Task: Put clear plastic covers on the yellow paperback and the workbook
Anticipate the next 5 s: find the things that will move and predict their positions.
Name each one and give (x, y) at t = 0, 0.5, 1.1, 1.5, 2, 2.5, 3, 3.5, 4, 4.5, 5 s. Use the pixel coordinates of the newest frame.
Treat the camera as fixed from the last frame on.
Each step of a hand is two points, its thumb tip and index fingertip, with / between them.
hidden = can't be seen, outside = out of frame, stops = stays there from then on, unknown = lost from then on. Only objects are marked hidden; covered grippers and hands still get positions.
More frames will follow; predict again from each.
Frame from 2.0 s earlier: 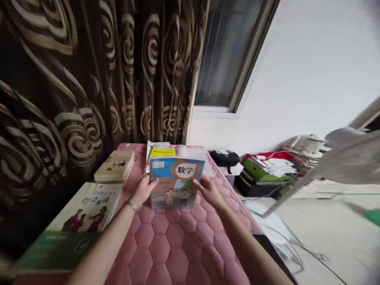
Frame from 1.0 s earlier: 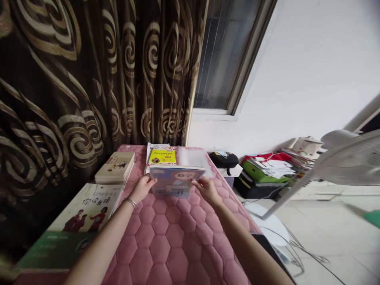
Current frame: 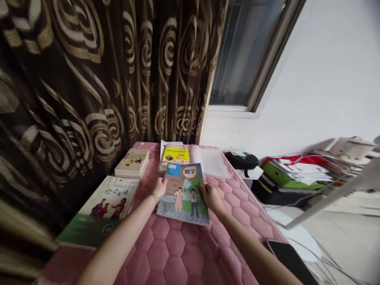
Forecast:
blue math textbook: (183, 192) (129, 204) (109, 212) (108, 212) (109, 213) (109, 211) (101, 209) stops
clear plastic book cover: (212, 162) (212, 162) (212, 162) (212, 162) (212, 162) (212, 162) (212, 162) (212, 162) (209, 159) (207, 161) (205, 215)
left hand: (169, 177)/(167, 176) (116, 185)/(115, 191) (92, 196)/(93, 194) (91, 198)/(92, 200) (92, 199)/(94, 205) (91, 205)/(94, 206) (160, 196)/(164, 191) (172, 200)/(173, 193) (172, 200)/(173, 193) (172, 200)/(173, 192) (168, 196)/(171, 193)
right hand: (199, 182)/(203, 191) (152, 193)/(152, 200) (127, 202)/(127, 206) (127, 203)/(129, 204) (127, 206)/(130, 203) (125, 205)/(131, 201) (192, 200)/(187, 195) (206, 180)/(201, 180) (201, 166)/(200, 165) (215, 170)/(212, 169) (193, 260)/(184, 249)

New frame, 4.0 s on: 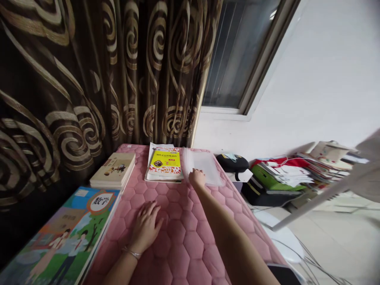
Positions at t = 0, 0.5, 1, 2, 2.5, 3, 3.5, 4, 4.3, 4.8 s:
clear plastic book cover: (201, 165) (199, 170) (196, 241) (188, 240) (168, 244) (167, 238) (174, 235) (174, 237) (173, 239) (177, 238)
left hand: (159, 217)/(161, 207) (159, 216)/(160, 207) (154, 212)/(158, 208) (184, 248)/(189, 246) (157, 234)/(156, 235) (137, 229)/(133, 226) (123, 226)/(124, 219) (135, 233)/(141, 219) (190, 252)/(186, 225) (189, 252)/(184, 224)
right hand: (192, 173)/(191, 172) (207, 180)/(204, 178) outside (214, 251)/(209, 245) (190, 240)/(182, 242) (209, 231)/(210, 233) (224, 226)/(225, 233) (223, 227)/(222, 229) (224, 227)/(222, 227) (201, 231)/(200, 215)

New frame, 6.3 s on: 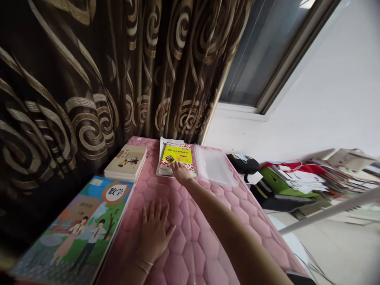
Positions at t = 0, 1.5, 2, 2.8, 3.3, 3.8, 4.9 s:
yellow paperback: (177, 158) hidden (183, 186) (220, 232) stops
left hand: (170, 223)/(168, 204) (172, 223)/(167, 208) (172, 223)/(167, 210) (171, 223)/(168, 203) (196, 241)/(194, 218) outside/(194, 219) (194, 279)/(200, 225)

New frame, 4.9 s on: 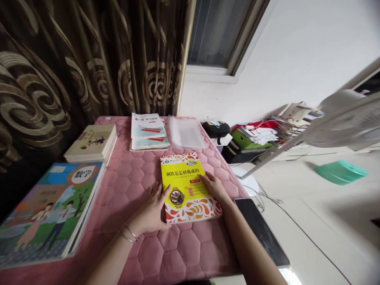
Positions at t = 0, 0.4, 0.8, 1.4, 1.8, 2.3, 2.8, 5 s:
clear plastic book cover: (145, 195) (145, 195) (145, 195) (145, 195) (145, 195) (145, 195) (145, 195) (149, 160)
yellow paperback: (187, 186) (188, 187) (188, 188) (187, 188) (187, 188) (187, 188) (186, 188) (165, 214)
left hand: (167, 226)/(170, 186) (169, 230)/(169, 187) (168, 232)/(169, 187) (167, 230)/(168, 186) (166, 231)/(168, 186) (167, 232)/(167, 187) (170, 232)/(168, 186) (140, 139)/(142, 142)
right hand: (199, 175)/(197, 175) (199, 176)/(196, 176) (199, 177)/(196, 179) (199, 176)/(199, 181) (199, 176)/(200, 182) (200, 177)/(199, 181) (201, 176)/(200, 180) (177, 227)/(174, 231)

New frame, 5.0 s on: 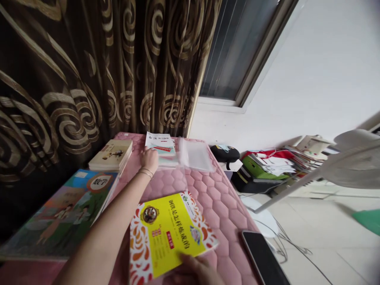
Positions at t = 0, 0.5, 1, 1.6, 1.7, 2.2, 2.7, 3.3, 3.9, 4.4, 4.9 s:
clear plastic book cover: (161, 176) (164, 173) (164, 181) (156, 180) (156, 180) (156, 180) (156, 180) (156, 180) (159, 173) (160, 166) (158, 170)
yellow paperback: (169, 234) hidden hidden (160, 226) (161, 226) (160, 224) (158, 219) (158, 224) (160, 219) stops
left hand: (154, 156)/(156, 159) (162, 155)/(164, 157) (171, 176)/(173, 172) (143, 271)/(157, 226) (143, 271)/(157, 226) (142, 263)/(157, 227) (144, 245)/(152, 235) (134, 189)/(134, 189) (139, 170)/(138, 173) (145, 164)/(140, 167) (136, 178)/(137, 179)

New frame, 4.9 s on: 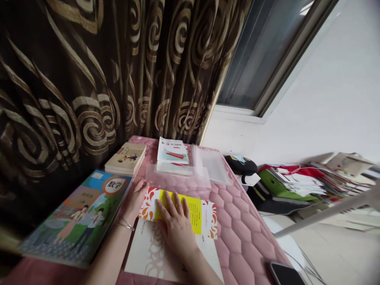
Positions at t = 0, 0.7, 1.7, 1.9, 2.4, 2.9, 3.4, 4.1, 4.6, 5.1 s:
yellow paperback: (175, 232) (176, 228) (175, 229) (176, 229) (176, 229) (175, 227) (176, 227) (176, 227) (176, 225) (176, 221)
right hand: (164, 219)/(157, 199) (163, 218)/(158, 198) (200, 198)/(212, 183) (201, 198)/(213, 183) (202, 198)/(213, 183) (203, 197)/(209, 187) (203, 197)/(209, 190) (203, 196)/(209, 190) (203, 197)/(209, 190) (205, 198)/(206, 191)

